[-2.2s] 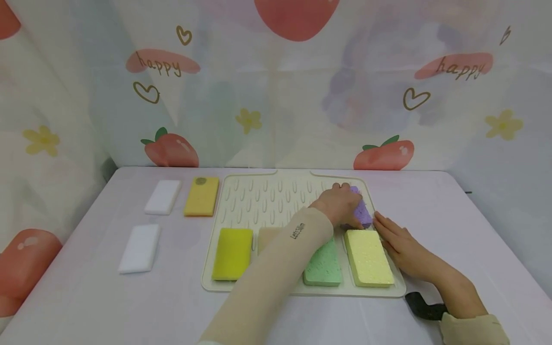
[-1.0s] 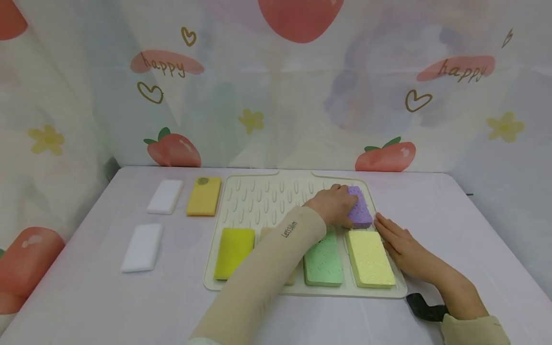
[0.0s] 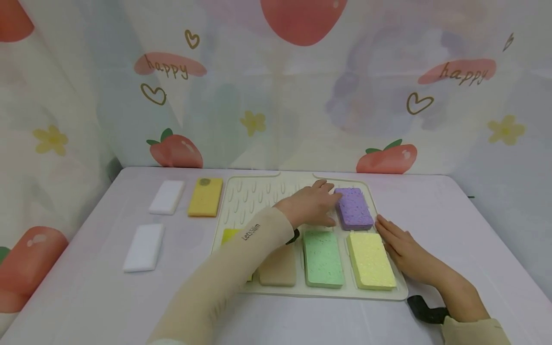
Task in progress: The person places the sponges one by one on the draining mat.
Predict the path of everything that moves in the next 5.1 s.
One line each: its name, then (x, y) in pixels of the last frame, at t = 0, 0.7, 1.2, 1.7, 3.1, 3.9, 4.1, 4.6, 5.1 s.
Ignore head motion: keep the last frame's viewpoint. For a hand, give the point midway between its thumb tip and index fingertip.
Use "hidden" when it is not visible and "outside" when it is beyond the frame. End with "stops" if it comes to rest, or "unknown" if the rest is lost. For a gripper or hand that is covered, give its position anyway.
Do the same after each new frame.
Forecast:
left hand: (347, 210) (331, 206) (319, 204) (299, 200) (255, 196) (238, 196) (235, 196) (231, 196) (229, 195)

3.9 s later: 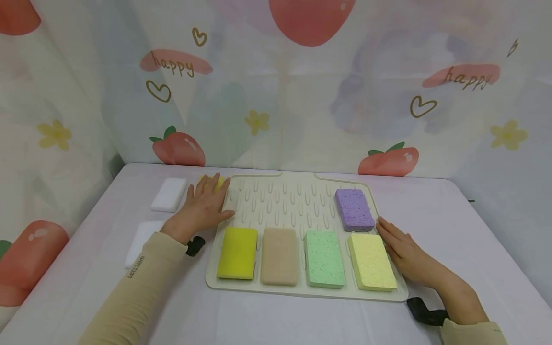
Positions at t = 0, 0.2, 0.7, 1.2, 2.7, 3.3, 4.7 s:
orange-yellow sponge with round sticker: (210, 194) (210, 194) (209, 195) (209, 195) (226, 189) (242, 189) (274, 194)
left hand: (240, 195) (237, 195) (233, 195) (231, 193) (251, 188) (266, 192) (298, 200)

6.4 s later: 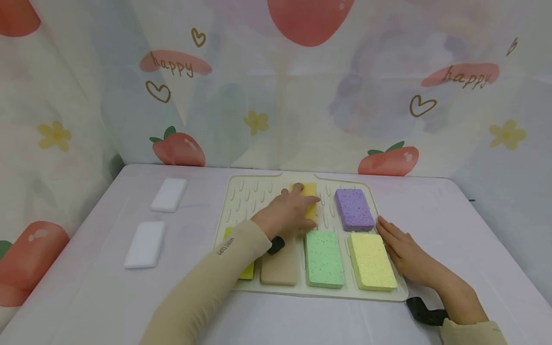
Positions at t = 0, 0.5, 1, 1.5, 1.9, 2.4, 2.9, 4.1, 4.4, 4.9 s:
orange-yellow sponge with round sticker: (304, 202) (315, 202) (317, 205) stops
left hand: (327, 212) (338, 212) (341, 214) (338, 210) (329, 200) (312, 196) (291, 194) (231, 210) (219, 213) (198, 222)

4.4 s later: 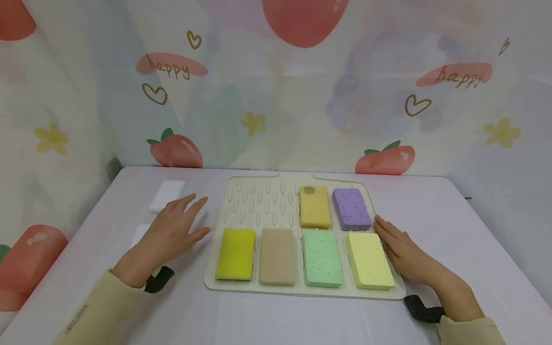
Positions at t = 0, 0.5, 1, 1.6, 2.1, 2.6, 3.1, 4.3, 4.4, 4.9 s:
white sponge: (140, 235) hidden hidden (143, 246) (143, 247) (148, 241) (154, 235) (171, 225) (174, 224) (184, 217)
left hand: (217, 214) (195, 223) (182, 236) (173, 235) (172, 235) (173, 230) (180, 225) (199, 215) (202, 215) (211, 210)

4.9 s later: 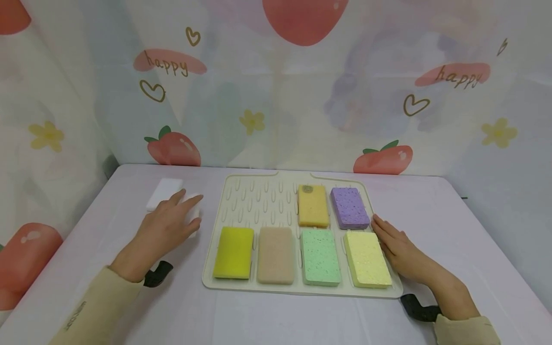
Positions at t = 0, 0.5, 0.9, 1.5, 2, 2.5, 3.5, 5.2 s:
white sponge: (183, 216) (195, 209) (206, 204) (220, 200) (230, 201) (241, 201) (254, 202) (275, 202)
left hand: (209, 209) (221, 209) (229, 202) (245, 205) (255, 205) (263, 204) (274, 203) (297, 203)

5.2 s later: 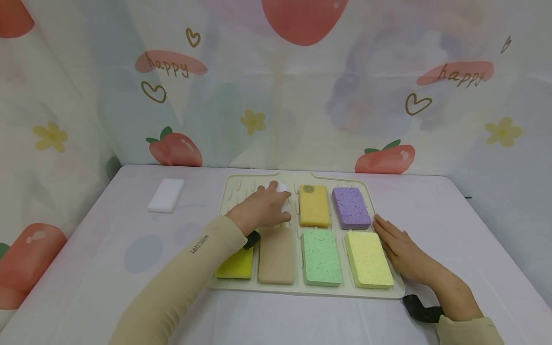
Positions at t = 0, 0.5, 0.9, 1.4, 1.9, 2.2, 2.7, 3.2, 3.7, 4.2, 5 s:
left hand: (298, 204) (301, 205) (294, 201) (279, 193) (261, 193) (249, 193) (232, 193) (219, 193) (205, 191) (193, 189) (187, 192)

